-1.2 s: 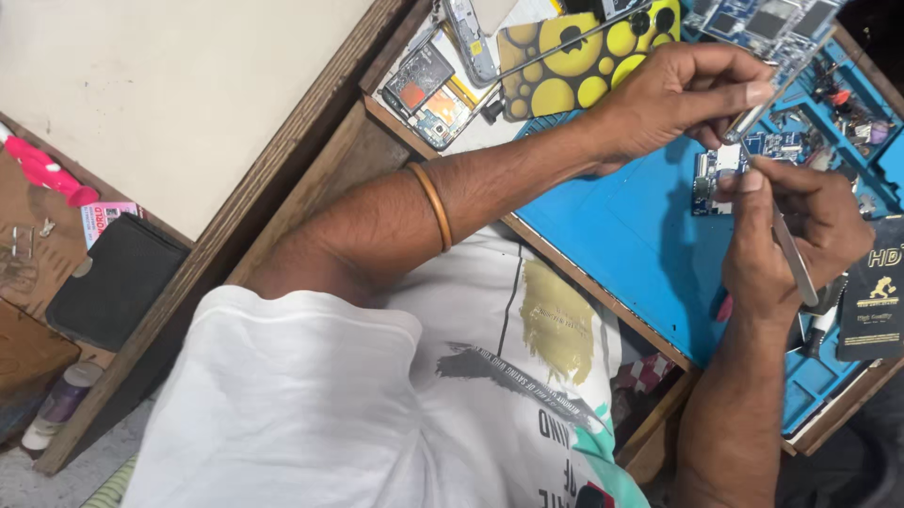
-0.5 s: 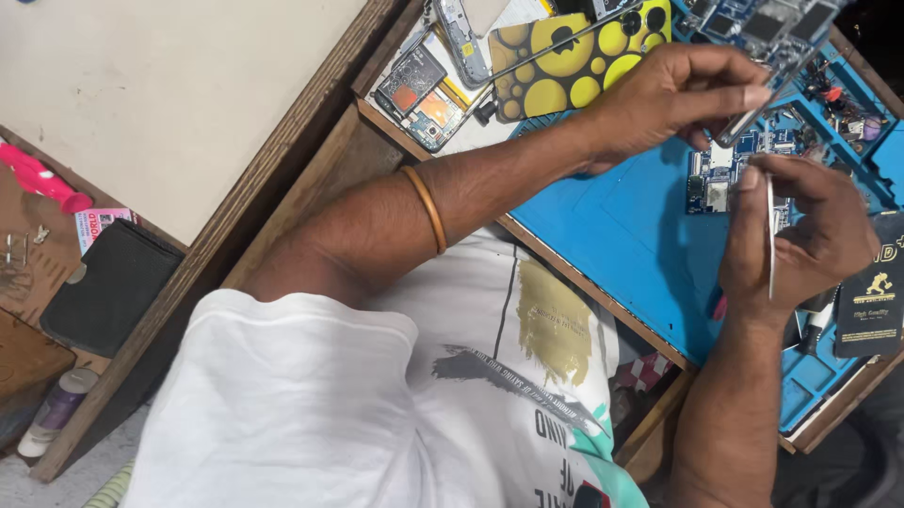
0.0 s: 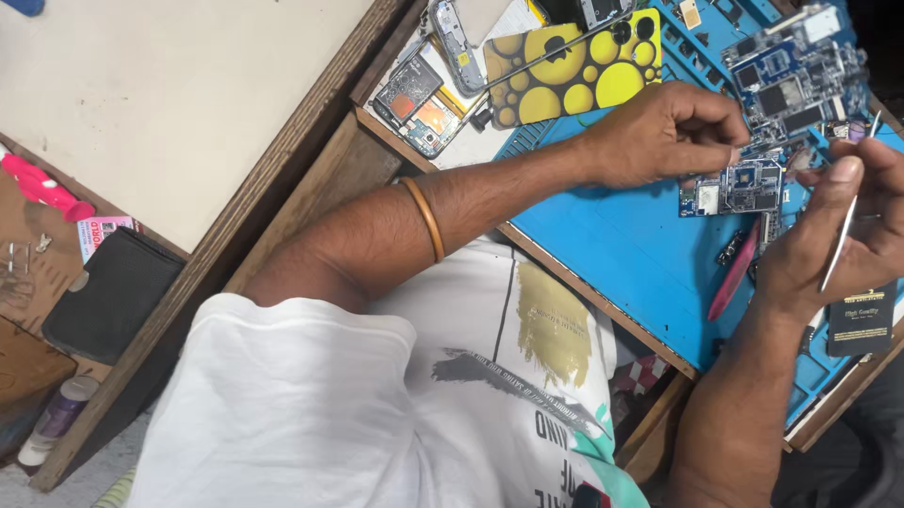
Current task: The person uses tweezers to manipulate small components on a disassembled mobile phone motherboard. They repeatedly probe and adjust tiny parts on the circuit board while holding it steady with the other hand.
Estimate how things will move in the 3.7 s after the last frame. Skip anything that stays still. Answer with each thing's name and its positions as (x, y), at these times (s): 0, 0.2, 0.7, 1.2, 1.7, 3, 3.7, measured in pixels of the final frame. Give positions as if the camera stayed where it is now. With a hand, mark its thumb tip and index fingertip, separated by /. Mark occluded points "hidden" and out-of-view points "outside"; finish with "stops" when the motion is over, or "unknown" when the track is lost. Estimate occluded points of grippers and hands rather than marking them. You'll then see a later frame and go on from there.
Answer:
large blue circuit board: (795, 82) (812, 93) (816, 106) (839, 99) (822, 102) (819, 126) (774, 67)
metal tweezers: (850, 209) (857, 213) (858, 216) (851, 230) (851, 223) (796, 207) (856, 203)
left hand: (733, 162)/(734, 158) (726, 166)/(736, 161) (723, 157)/(721, 155) (755, 152)/(753, 142) (746, 129)/(755, 98) (746, 135)/(763, 114) (724, 62)/(741, 52)
right hand: (844, 172)/(848, 157) (855, 174)/(854, 150) (818, 171)/(843, 160) (798, 161)/(800, 177) (825, 168)/(849, 156) (778, 163)/(776, 156) (839, 174)/(841, 152)

